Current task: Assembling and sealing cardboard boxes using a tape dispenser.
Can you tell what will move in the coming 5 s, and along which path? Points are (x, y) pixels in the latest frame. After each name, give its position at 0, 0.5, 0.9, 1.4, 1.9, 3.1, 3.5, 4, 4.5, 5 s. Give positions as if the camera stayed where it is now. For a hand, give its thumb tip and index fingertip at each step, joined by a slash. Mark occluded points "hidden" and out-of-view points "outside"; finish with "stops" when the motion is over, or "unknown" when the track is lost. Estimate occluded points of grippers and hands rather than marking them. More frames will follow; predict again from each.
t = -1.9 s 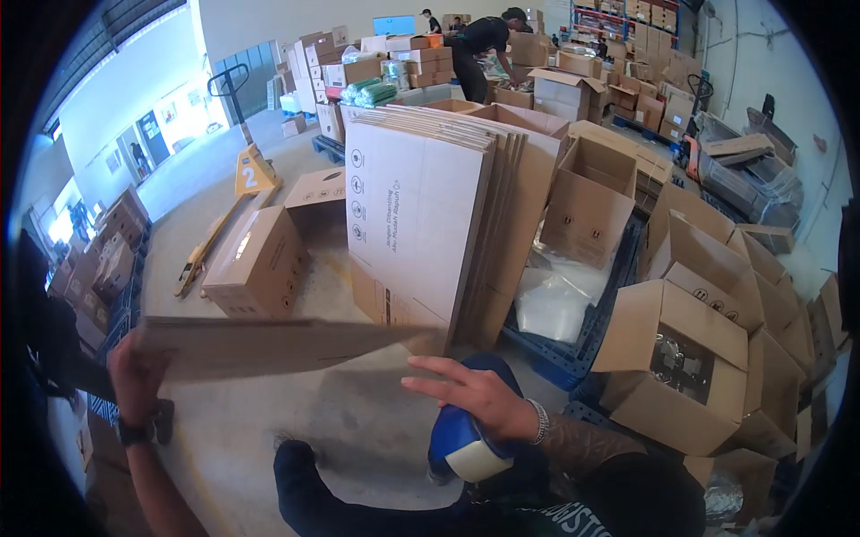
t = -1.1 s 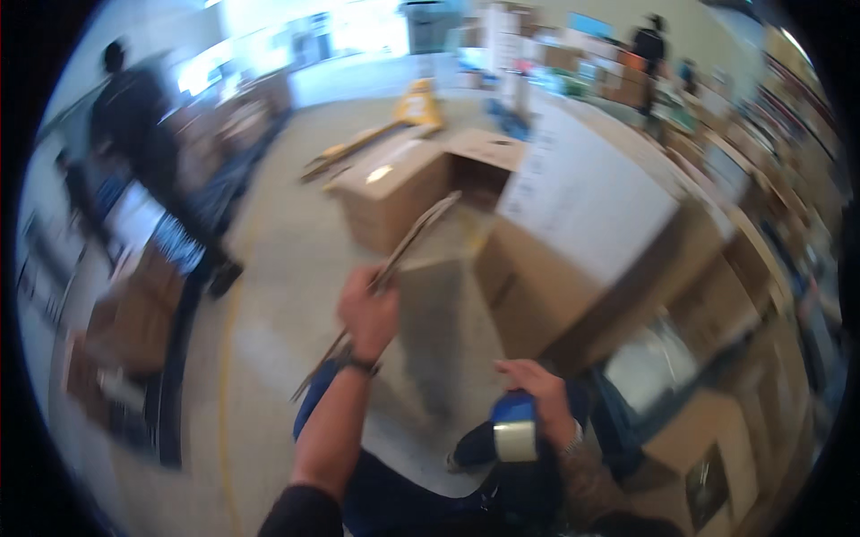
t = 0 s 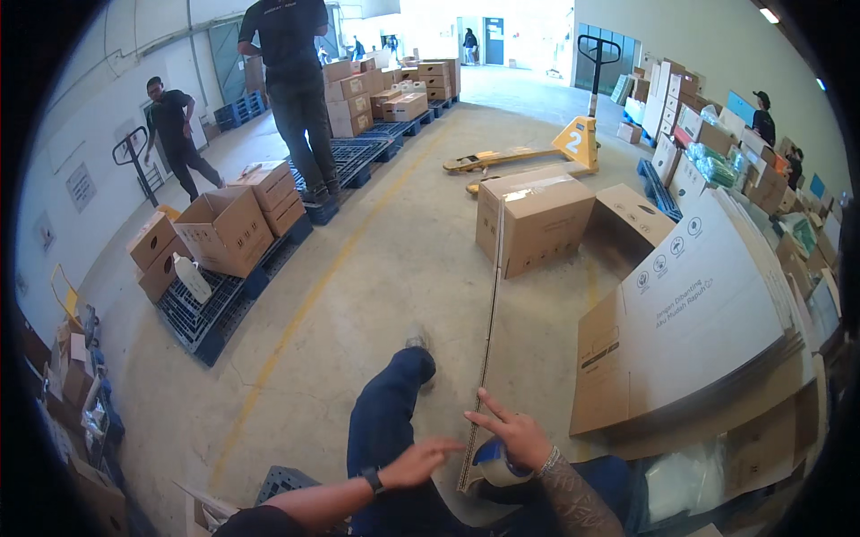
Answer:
blue tape dispenser with tape roll: (500, 466) (504, 455) (583, 424) (588, 390) (611, 440) (474, 490) (633, 443) (500, 435) (520, 434) (515, 437)
brown cardboard box: (489, 342) (478, 349) (499, 343) (498, 338) (497, 346) (502, 369) (504, 375) (491, 365) (499, 368) (501, 369)
left hand: (449, 459)/(460, 439) (500, 322)/(488, 316) (456, 339)/(458, 347) (501, 446)/(499, 422) (511, 404)/(489, 402) (505, 334)/(491, 304) (497, 368)/(489, 333) (489, 343)/(486, 328) (498, 306)/(467, 292) (520, 341)/(514, 318)
right hand: (502, 433)/(467, 412) (506, 426)/(473, 408) (567, 395)/(560, 390) (581, 365)/(571, 356) (611, 405)/(599, 375) (483, 474)/(474, 438) (611, 411)/(611, 368) (508, 418)/(499, 390) (519, 422)/(504, 393) (519, 423)/(494, 395)

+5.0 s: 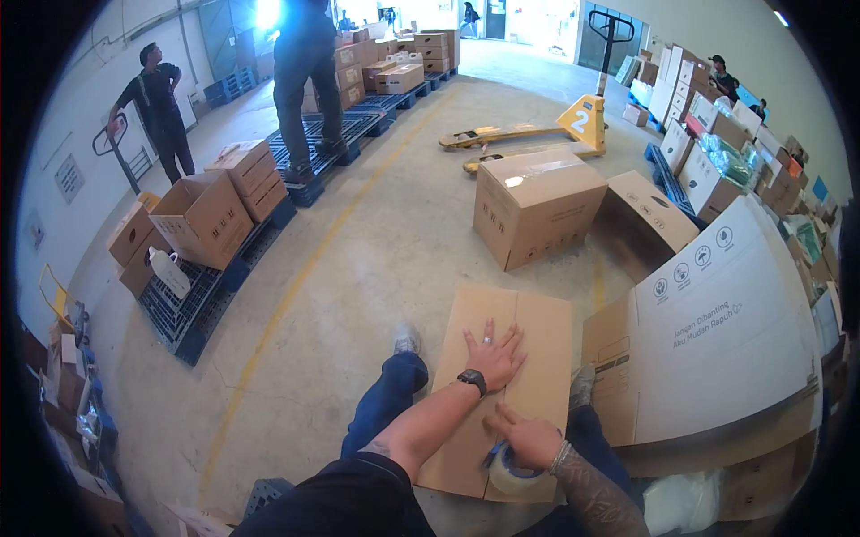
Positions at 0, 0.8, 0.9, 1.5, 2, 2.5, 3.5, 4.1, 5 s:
blue tape dispenser with tape roll: (512, 467) (505, 478) (505, 478) (501, 479) (501, 479) (502, 483) (570, 266) (525, 274) (487, 485)
right hand: (518, 452)/(491, 420) (499, 449)/(487, 427) (499, 449)/(487, 427) (497, 448)/(486, 427) (498, 448)/(486, 427) (499, 448)/(487, 428) (552, 266)/(547, 247) (503, 273)/(503, 272) (490, 459)/(489, 464)

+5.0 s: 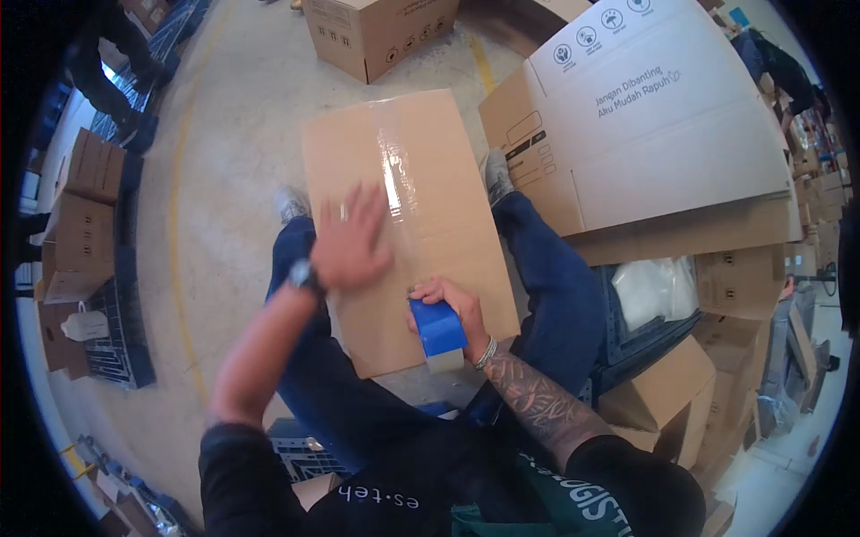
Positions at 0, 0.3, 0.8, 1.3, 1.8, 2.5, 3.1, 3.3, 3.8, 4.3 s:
blue tape dispenser with tape roll: (439, 333) (433, 305) (446, 360) (433, 342) (506, 322) (401, 67) (384, 74) (399, 156) (457, 395) (431, 321)
brown cardboard box: (406, 231) (408, 216) (416, 187) (416, 187) (411, 188) (416, 234) (423, 242) (422, 246) (420, 246) (434, 191)
left hand: (386, 251)/(377, 189) (396, 348)/(379, 272) (379, 305)/(383, 240) (368, 308)/(383, 236) (368, 260)/(338, 240) (374, 177)/(353, 145) (374, 177)/(359, 146) (359, 168)/(348, 144) (399, 368)/(408, 290) (372, 314)/(416, 247)
right hand: (428, 300)/(430, 307) (410, 277)/(420, 267) (424, 342)/(440, 335) (428, 310)/(417, 311) (482, 315)/(500, 269) (364, 70)/(376, 71) (357, 79)/(357, 87) (392, 122)/(390, 131) (435, 374)/(444, 369) (424, 289)/(428, 293)

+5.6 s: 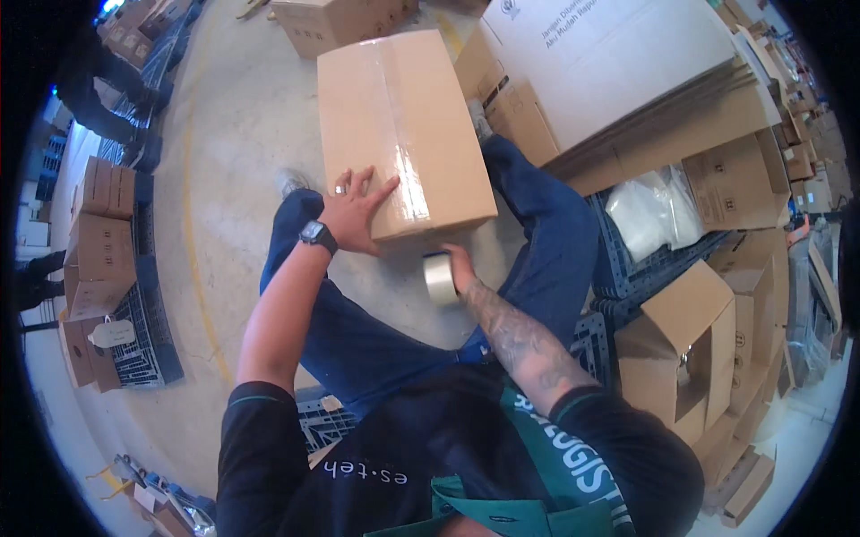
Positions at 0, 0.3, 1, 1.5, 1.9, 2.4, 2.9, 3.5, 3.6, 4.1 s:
blue tape dispenser with tape roll: (441, 277) (473, 247) (491, 246) outside (690, 45) (665, 62) (654, 15) hidden hidden outside
brown cardboard box: (403, 140) (405, 133) (394, 122) outside stops
brown cardboard box: (591, 60) (591, 60) (591, 60) (591, 60) (591, 60) (576, 41) (556, 26) outside outside (348, 59)
left hand: (375, 251)/(392, 179) (367, 197)/(341, 203) (356, 208)/(349, 196) outside (380, 223)/(374, 192) (375, 232)/(369, 206) (380, 227)/(373, 204) (345, 195)/(345, 191) (310, 193)/(326, 189) (309, 197)/(324, 193)
right hand: (446, 238)/(432, 246) (454, 245)/(453, 243) (467, 230)/(473, 231) outside (703, 6)/(694, 1) (685, 61)/(704, 42) (670, 14)/(685, 12) unknown

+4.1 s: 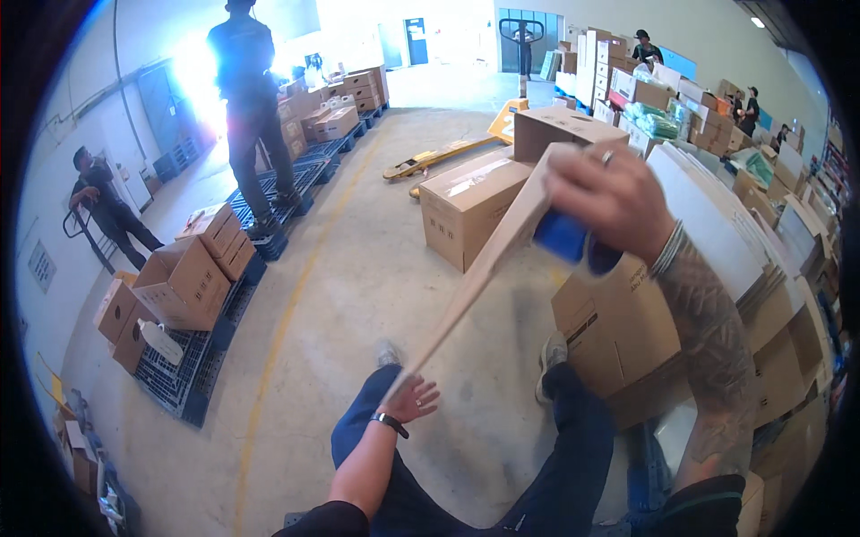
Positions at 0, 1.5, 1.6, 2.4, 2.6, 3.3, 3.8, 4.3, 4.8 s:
blue tape dispenser with tape roll: (575, 239) (577, 389) (583, 381) (592, 390) (590, 397) (489, 474) (478, 491) (497, 491) (541, 482)
brown cardboard box: (477, 275) (479, 326) (482, 326) (478, 330) (468, 331) (436, 341) (458, 350) (471, 351) (463, 372)
left hand: (411, 375)/(421, 376) (410, 385)/(394, 360) (406, 403)/(383, 373) (459, 425)/(448, 422) (444, 418)/(434, 417) (459, 387)/(429, 400) (475, 412)/(447, 410) (457, 263)/(446, 236) (475, 356)/(459, 321)
right hand: (567, 192)/(561, 189) (563, 375)/(554, 368) (567, 368)/(559, 361) (580, 366)/(563, 360) (585, 368)/(563, 355) (491, 452)/(469, 426) (482, 472)/(463, 444) (493, 468)/(468, 446) (538, 466)/(519, 429)

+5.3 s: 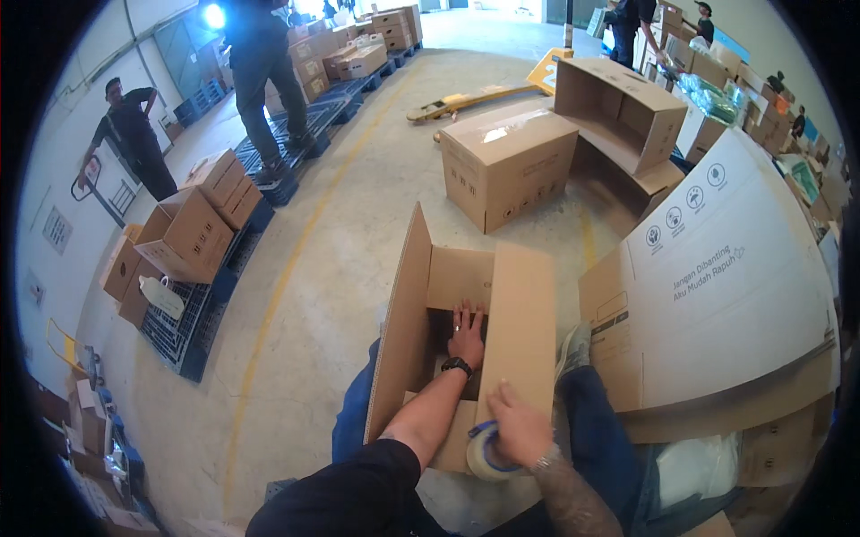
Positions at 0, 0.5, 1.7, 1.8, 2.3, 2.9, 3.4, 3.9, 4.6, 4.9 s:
blue tape dispenser with tape roll: (493, 452) (488, 441) (495, 475) (494, 474) (493, 482) (532, 505) (552, 488) (682, 327) (565, 287) (558, 291)
brown cardboard box: (468, 349) (460, 352) (481, 369) (481, 370) (482, 364) (486, 363) (479, 355) (501, 334) (513, 394) (504, 397)
left hand: (480, 340)/(479, 304) (423, 289)/(398, 243) (492, 359)/(491, 323) (491, 360)/(491, 324) (490, 264)/(478, 239) (495, 263)/(484, 256) (412, 255)/(398, 244) (381, 388)/(383, 386) (476, 469)/(486, 473) (486, 483)/(503, 493)
right hand: (509, 426)/(499, 398) (488, 409)/(483, 391) (494, 452)/(466, 429) (494, 453)/(467, 430) (487, 453)/(465, 431) (497, 503)/(500, 492) (520, 478)/(532, 472) (637, 323)/(666, 244) (547, 279)/(541, 266) (541, 282)/(535, 264)

